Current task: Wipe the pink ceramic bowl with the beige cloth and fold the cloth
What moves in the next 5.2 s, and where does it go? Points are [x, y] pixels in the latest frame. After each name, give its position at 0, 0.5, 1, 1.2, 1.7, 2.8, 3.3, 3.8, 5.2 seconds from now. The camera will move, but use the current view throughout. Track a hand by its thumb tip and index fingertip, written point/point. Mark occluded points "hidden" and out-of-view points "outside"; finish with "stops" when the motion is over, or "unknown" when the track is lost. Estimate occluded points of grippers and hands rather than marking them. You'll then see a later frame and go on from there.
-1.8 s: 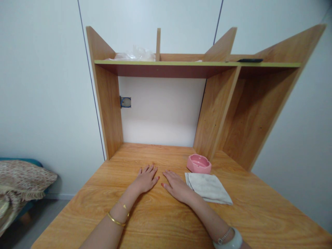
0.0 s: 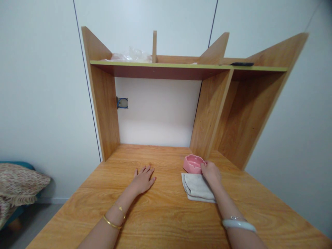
pink ceramic bowl: [193, 164] [179, 164] [168, 169] [166, 170] hidden [120, 159] stops
left hand: [156, 178]/[154, 170] [155, 166]/[153, 163] [161, 168]/[162, 167] [160, 167]/[159, 166] unknown
right hand: [203, 164]/[202, 166] [189, 162]/[186, 156] [178, 166]/[173, 159] [176, 168]/[171, 161] [170, 166]/[170, 158] [166, 173]/[166, 162] stops

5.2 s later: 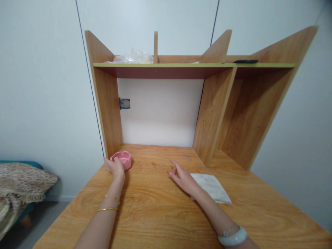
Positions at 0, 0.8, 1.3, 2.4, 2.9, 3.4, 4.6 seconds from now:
beige cloth: [211, 188] [212, 188] [162, 186] [122, 192] [118, 187] hidden [120, 189]
left hand: [116, 158]/[109, 154] [147, 166]/[154, 165] [148, 166]/[153, 163] [109, 183]/[111, 180] [109, 179]/[109, 176] unknown
right hand: [170, 173]/[169, 162] [190, 183]/[185, 174] [164, 204]/[152, 195] [168, 181]/[164, 170] [169, 183]/[163, 171] [160, 186]/[163, 173] unknown

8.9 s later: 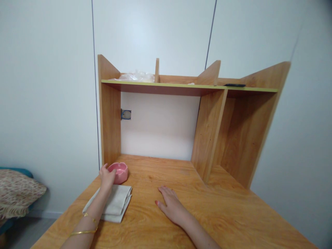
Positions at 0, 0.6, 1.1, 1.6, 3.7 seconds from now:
pink ceramic bowl: [118, 173] [118, 173] [117, 174] [119, 173] [154, 187]
left hand: [114, 169]/[108, 163] [113, 172]/[114, 169] [114, 172]/[113, 169] [113, 171]/[114, 166] [147, 181]/[147, 176]
right hand: [157, 203]/[158, 190] [157, 202]/[158, 189] [157, 202]/[158, 190] [157, 202]/[158, 190] [155, 200]/[160, 178]

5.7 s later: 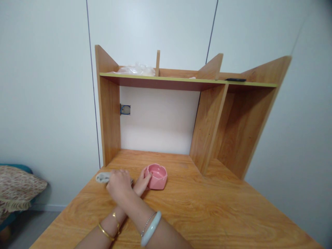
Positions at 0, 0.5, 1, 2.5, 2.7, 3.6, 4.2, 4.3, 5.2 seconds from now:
beige cloth: [107, 178] [176, 161] [178, 183] [205, 174] [202, 167] [181, 179] [185, 182] [186, 183] [182, 186]
left hand: [152, 174]/[151, 167] [153, 171]/[150, 167] [152, 171]/[149, 167] [152, 173]/[150, 166] [152, 173]/[150, 166] [156, 177]/[154, 164] [157, 177]/[151, 163] [157, 175]/[149, 163] [158, 184]/[150, 165]
right hand: [114, 177]/[113, 174] [175, 156]/[175, 153] [174, 173]/[177, 174] [222, 156]/[217, 153] [206, 148]/[201, 146] [164, 176]/[170, 166] [168, 178]/[169, 165] [169, 177]/[170, 165] [165, 176]/[170, 166]

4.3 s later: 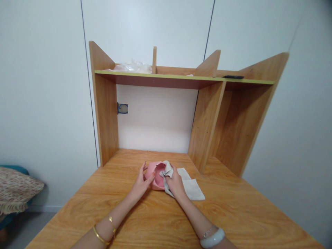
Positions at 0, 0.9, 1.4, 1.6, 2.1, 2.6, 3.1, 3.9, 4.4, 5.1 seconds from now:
beige cloth: [184, 182] [180, 185] [180, 186] [180, 187] [179, 187] [178, 188] [177, 188] [180, 187] [177, 187] [174, 190]
left hand: [155, 175]/[147, 162] [156, 184]/[148, 164] [154, 182]/[150, 164] [153, 175]/[146, 162] [158, 180]/[148, 165] [154, 183]/[148, 163] [156, 183]/[148, 164] [157, 185]/[152, 167] [158, 181]/[154, 167] [155, 185]/[152, 168]
right hand: [167, 176]/[168, 164] [162, 175]/[168, 165] [162, 176]/[166, 164] [164, 174]/[167, 163] [164, 175]/[169, 162] [165, 176]/[170, 161] [164, 176]/[170, 162] [163, 175]/[167, 162] [169, 172]/[173, 160] [165, 172]/[173, 158]

